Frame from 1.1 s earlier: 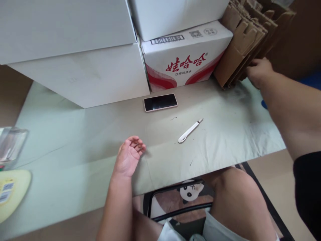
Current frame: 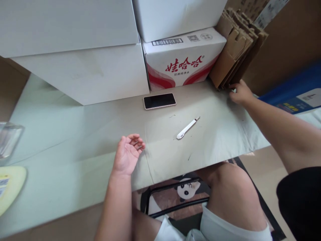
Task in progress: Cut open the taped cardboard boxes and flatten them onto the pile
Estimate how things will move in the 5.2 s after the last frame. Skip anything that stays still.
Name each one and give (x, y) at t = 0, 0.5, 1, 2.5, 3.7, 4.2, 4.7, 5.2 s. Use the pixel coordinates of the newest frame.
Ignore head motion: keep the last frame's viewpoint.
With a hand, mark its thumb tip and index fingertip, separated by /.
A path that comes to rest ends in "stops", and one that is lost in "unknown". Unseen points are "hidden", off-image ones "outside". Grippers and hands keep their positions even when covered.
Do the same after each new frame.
flattened brown cardboard sheet: (252, 55) (250, 64) stops
small brown cardboard box: (22, 61) (22, 61) (22, 61) (22, 61) (6, 117) (112, 165) (141, 150) (151, 153)
left hand: (124, 135)/(135, 137) (127, 130)/(138, 134) (109, 140)/(125, 136) (46, 174)/(60, 153) (18, 203)/(31, 194) (36, 188)/(76, 159) (110, 140)/(95, 130) (120, 140)/(127, 131)
right hand: (230, 94)/(225, 91) (232, 99)/(228, 99) (215, 101)/(210, 98) (59, 185)/(56, 172) (45, 133)/(38, 129) (165, 166)/(153, 165) (175, 153)/(168, 143) (181, 156)/(173, 155)

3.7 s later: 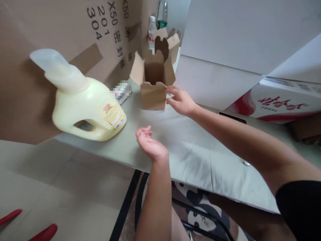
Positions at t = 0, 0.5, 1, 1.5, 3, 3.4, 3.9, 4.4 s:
small brown cardboard box: (153, 80) (253, 148) (277, 148) (280, 156) (266, 135) (275, 149) (270, 149) (271, 149)
left hand: (139, 134)/(145, 133) (194, 132)/(203, 127) (222, 127)/(216, 115) (221, 131)/(233, 128) (229, 137)/(221, 150) (214, 127)/(202, 119) (264, 164)/(274, 153) (264, 154)/(267, 155)
right hand: (168, 99)/(162, 95) (269, 175)/(261, 167) (275, 170)/(265, 157) (286, 175)/(266, 170) (288, 180)/(287, 157) (287, 173)/(266, 160) (288, 182)/(281, 158) (290, 185)/(284, 162)

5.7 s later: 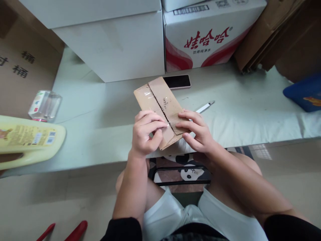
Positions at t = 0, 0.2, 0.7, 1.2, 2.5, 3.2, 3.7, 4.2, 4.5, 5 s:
small brown cardboard box: (160, 111) (163, 111) (164, 111) stops
white utility knife: (204, 108) (204, 108) (203, 108) (227, 100) (195, 154) (195, 153) (217, 161) (208, 128) (205, 119) (207, 111)
left hand: (160, 127)/(169, 129) (162, 131)/(169, 125) (163, 130)/(170, 127) (172, 133)/(176, 125) (168, 134)/(174, 127) (167, 134)/(174, 127) (167, 134)/(174, 126) (165, 133)/(176, 123) (164, 132)/(171, 128) (162, 132)/(165, 132)
right hand: (181, 136)/(174, 128) (200, 121)/(188, 113) (197, 111)/(197, 112) (222, 111)/(226, 99) (190, 158)/(189, 155) (189, 153)/(185, 150) (207, 155)/(198, 153) unknown

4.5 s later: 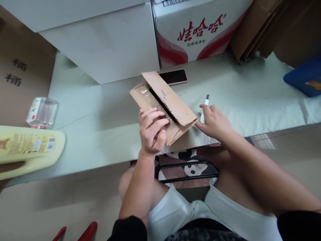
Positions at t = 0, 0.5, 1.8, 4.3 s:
small brown cardboard box: (164, 107) (161, 109) (134, 108) (142, 105)
white utility knife: (204, 112) (206, 104) (205, 111) (205, 111)
left hand: (162, 129)/(169, 125) (161, 130)/(163, 130) (100, 126)/(125, 122) (103, 116)/(117, 110)
right hand: (194, 119)/(200, 107) (194, 117)/(198, 108) (186, 126)/(182, 124) (200, 107)/(199, 102)

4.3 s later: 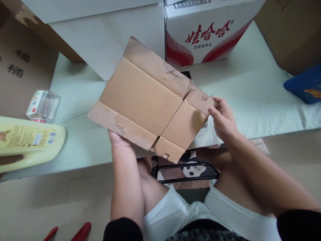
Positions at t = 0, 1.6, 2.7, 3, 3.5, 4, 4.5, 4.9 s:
small brown cardboard box: (151, 102) (267, 20) (252, 43) stops
small brown cardboard box: (63, 40) (63, 40) (63, 40) (63, 40) (63, 40) (70, 69) (78, 100) (150, 126)
left hand: (109, 111)/(123, 106) (126, 108)/(130, 109) (114, 110)/(121, 110) (98, 118)/(107, 115) (85, 125)/(88, 121) (84, 121)/(85, 119) (41, 158)/(31, 158) (64, 123)/(88, 108)
right hand: (206, 107)/(205, 103) (256, 40)/(263, 36) (250, 65)/(247, 61) (196, 64)/(192, 61) (68, 76)/(61, 73) unknown

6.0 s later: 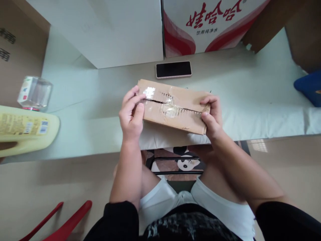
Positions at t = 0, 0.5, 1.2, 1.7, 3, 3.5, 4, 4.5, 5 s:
small brown cardboard box: (173, 107) (172, 107) (172, 107) (173, 108) (159, 102) (159, 81) (170, 92) (151, 98) (155, 95)
left hand: (144, 105)/(143, 95) (143, 107)/(144, 96) (117, 115)/(138, 94) (139, 107)/(143, 98) (114, 101)/(118, 94) (127, 98)/(142, 104) (152, 111)/(152, 117) (132, 111)/(139, 101) (146, 115)/(149, 99)
right hand: (202, 116)/(200, 105) (203, 114)/(200, 105) (206, 115)/(198, 103) (208, 114)/(198, 105) (200, 110)/(187, 97) (183, 126)/(177, 99) (198, 112)/(185, 102) (180, 116)/(177, 112) (198, 112)/(196, 102)

